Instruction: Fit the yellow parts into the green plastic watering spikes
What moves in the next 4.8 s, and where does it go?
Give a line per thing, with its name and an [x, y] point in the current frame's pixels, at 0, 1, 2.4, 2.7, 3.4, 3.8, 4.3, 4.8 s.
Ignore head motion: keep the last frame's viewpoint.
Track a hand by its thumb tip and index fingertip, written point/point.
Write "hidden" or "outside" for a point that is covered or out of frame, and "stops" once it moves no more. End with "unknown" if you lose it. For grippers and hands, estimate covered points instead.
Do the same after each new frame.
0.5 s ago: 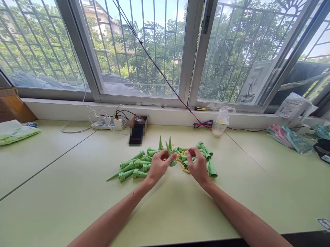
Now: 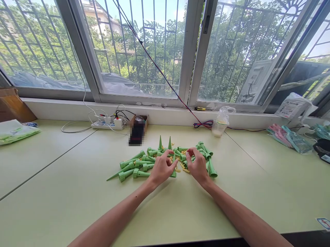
green plastic watering spike: [174, 167] [180, 176] [182, 171] [183, 172] [181, 168] [158, 149] [151, 141] [154, 145]
left hand: [178, 160]/[176, 155] [186, 175]/[179, 175] [179, 173]/[184, 166] [178, 173]/[184, 166] [176, 159]/[180, 163] [163, 145]/[165, 145] [149, 140]/[150, 140] [152, 141]/[155, 141]

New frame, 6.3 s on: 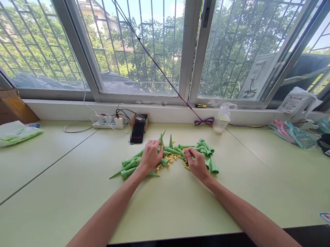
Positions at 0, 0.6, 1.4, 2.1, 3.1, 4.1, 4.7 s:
left hand: [162, 147]/[163, 148] [160, 146]/[159, 145] [162, 146]/[158, 146] [166, 152]/[165, 149] [171, 154]/[170, 152] stops

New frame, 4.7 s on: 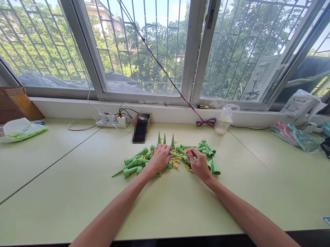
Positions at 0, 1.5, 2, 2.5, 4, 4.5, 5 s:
green plastic watering spike: [175, 154] [171, 143] [170, 143] [171, 145] [174, 149] stops
small yellow plastic valve: hidden hidden hidden hidden [176, 162] [176, 160] [182, 154]
left hand: [172, 155]/[172, 153] [175, 147]/[171, 152] [175, 147]/[171, 151] [175, 148]/[171, 151] [176, 147]/[177, 148] stops
right hand: [188, 150]/[187, 156] [181, 166]/[175, 162] [181, 166]/[175, 161] [179, 167]/[172, 161] [179, 167]/[173, 164] [181, 163]/[175, 164] [184, 156]/[180, 155]

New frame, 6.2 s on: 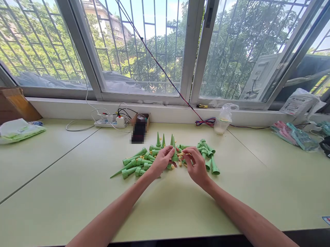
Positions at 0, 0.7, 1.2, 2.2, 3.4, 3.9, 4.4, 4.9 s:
left hand: [178, 149]/[179, 152] [179, 150]/[179, 154] [179, 151]/[177, 156] [179, 149]/[179, 154] [178, 149]/[177, 153] [177, 150]/[177, 151] [178, 153]/[177, 152] [179, 155]/[180, 153]
right hand: [185, 155]/[182, 154] [184, 155]/[182, 155] [184, 155]/[182, 155] [182, 156]/[178, 155] stops

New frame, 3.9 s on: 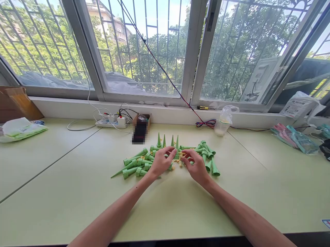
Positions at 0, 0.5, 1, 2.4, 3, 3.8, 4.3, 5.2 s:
green plastic watering spike: [177, 149] [177, 152] [179, 151] [185, 151] [184, 153] [183, 156] [181, 159] [181, 153]
left hand: [177, 150]/[177, 152] [178, 153]/[177, 153] [179, 156]/[181, 154] [180, 163]/[184, 151] [180, 163]/[184, 151] [179, 164]/[186, 154] [179, 164]/[184, 157] [180, 162]/[183, 153]
right hand: [182, 157]/[181, 154] [181, 158]/[181, 157] [181, 158]/[182, 160] [183, 156]/[186, 164] [181, 157]/[183, 165] [178, 160]/[182, 168] [178, 161]/[186, 168] [180, 158]/[183, 168]

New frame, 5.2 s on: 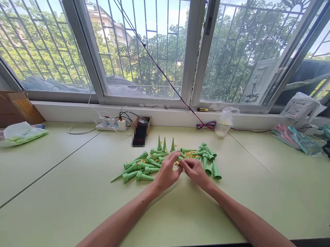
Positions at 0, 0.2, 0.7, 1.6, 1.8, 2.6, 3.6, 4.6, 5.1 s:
small yellow plastic valve: [178, 163] [177, 162] [184, 160] [185, 160] [184, 160] stops
left hand: [181, 165]/[184, 156] [179, 165]/[184, 154] [183, 166]/[182, 149] [178, 167]/[183, 152] [178, 168]/[183, 152] [176, 166]/[183, 154] [174, 165]/[183, 159] [175, 165]/[179, 167] [174, 166]/[180, 164]

